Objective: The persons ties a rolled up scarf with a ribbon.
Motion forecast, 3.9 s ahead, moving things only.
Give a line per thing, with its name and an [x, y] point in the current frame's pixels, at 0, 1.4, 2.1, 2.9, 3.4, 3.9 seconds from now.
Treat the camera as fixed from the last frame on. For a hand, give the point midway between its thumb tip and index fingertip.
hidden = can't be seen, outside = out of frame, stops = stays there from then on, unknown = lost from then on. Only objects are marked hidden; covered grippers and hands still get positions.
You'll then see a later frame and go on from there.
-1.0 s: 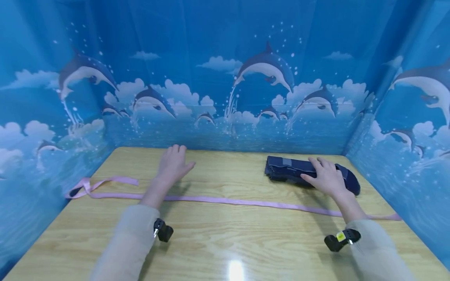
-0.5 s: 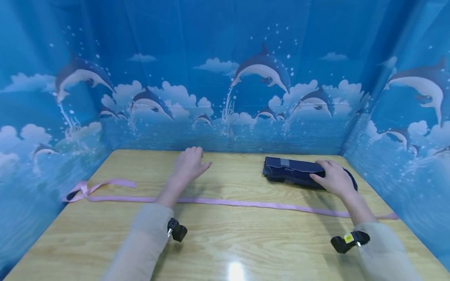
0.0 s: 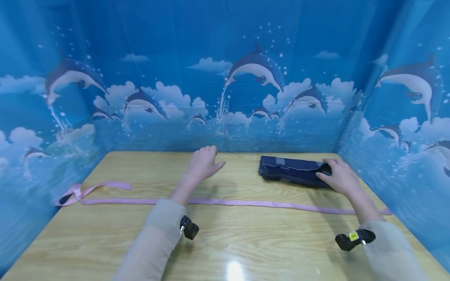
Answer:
left hand: [219, 160] [255, 166] [260, 169] [265, 174] [269, 173] [272, 174]
right hand: [320, 167] [330, 172] [333, 176] stops

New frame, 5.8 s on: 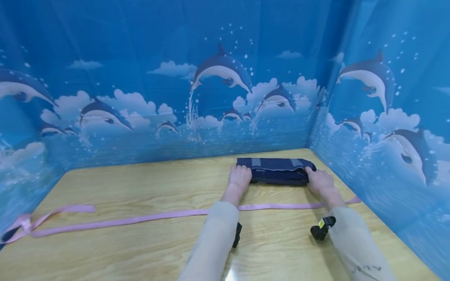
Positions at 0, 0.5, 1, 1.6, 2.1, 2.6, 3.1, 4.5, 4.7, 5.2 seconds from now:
rolled navy scarf with grey stripes: [276, 171] [275, 172] [275, 173] [274, 171] [274, 171] [274, 170] [270, 169] [243, 172] [237, 172] [233, 175]
left hand: [246, 175] [246, 178] [245, 177] [242, 171] [242, 168] [241, 169] [235, 167] [201, 168] [196, 168] [193, 168]
right hand: [307, 177] [309, 178] [307, 176] [306, 171] [306, 169] [306, 168] [302, 167] [278, 169] [274, 170] [269, 173]

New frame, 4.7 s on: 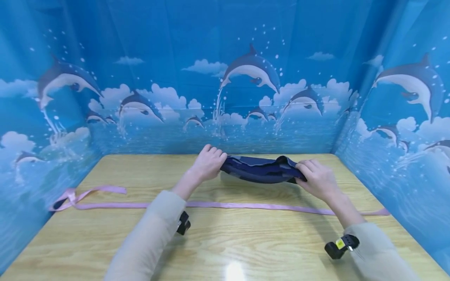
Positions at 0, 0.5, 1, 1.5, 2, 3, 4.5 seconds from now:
rolled navy scarf with grey stripes: [259, 170] [256, 172] [252, 173] [246, 177] [244, 183] [235, 191] [231, 194]
left hand: [220, 162] [217, 162] [213, 162] [208, 165] [208, 164] [207, 161] unknown
right hand: [297, 171] [292, 173] [288, 176] [280, 181] [275, 188] [248, 209] [225, 228]

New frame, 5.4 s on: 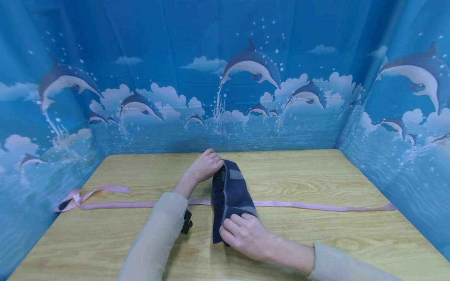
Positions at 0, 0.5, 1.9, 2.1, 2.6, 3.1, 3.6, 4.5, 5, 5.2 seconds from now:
left hand: [220, 164] [214, 169] [212, 171] [211, 173] [204, 177] [199, 174] [195, 178] [186, 190] [180, 198] [183, 201]
right hand: [223, 230] [220, 232] [212, 241] [213, 245] [217, 244] [225, 225] [248, 199] [273, 192] [280, 198] [282, 201]

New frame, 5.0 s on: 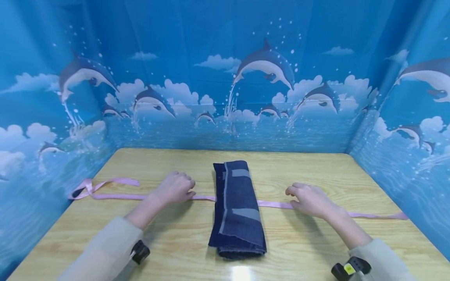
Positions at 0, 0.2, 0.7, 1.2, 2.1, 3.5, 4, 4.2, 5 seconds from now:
long pink ribbon: [205, 197] [205, 197] [206, 198] [205, 197] [204, 195] [202, 191] [202, 190] stops
left hand: [189, 194] [192, 197] [192, 197] [191, 200] [188, 191] [169, 186] [170, 184] [170, 181] [176, 170]
right hand: [289, 199] [290, 203] [296, 208] [295, 206] [297, 196] [304, 185] [296, 175] [294, 172] [294, 168]

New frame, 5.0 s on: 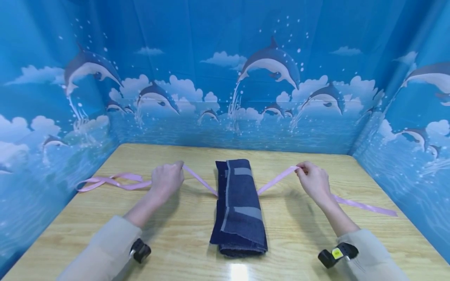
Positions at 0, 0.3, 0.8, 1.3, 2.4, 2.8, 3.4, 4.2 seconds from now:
long pink ribbon: [205, 184] [206, 185] [206, 184] [208, 182] [212, 179] [213, 179] [215, 180] [218, 184]
left hand: [179, 167] [180, 167] [184, 165] [194, 161] [204, 154] [211, 155] [218, 155] [225, 159]
right hand: [297, 168] [298, 167] [299, 165] [299, 162] [287, 155] [281, 154] [275, 156] [267, 159]

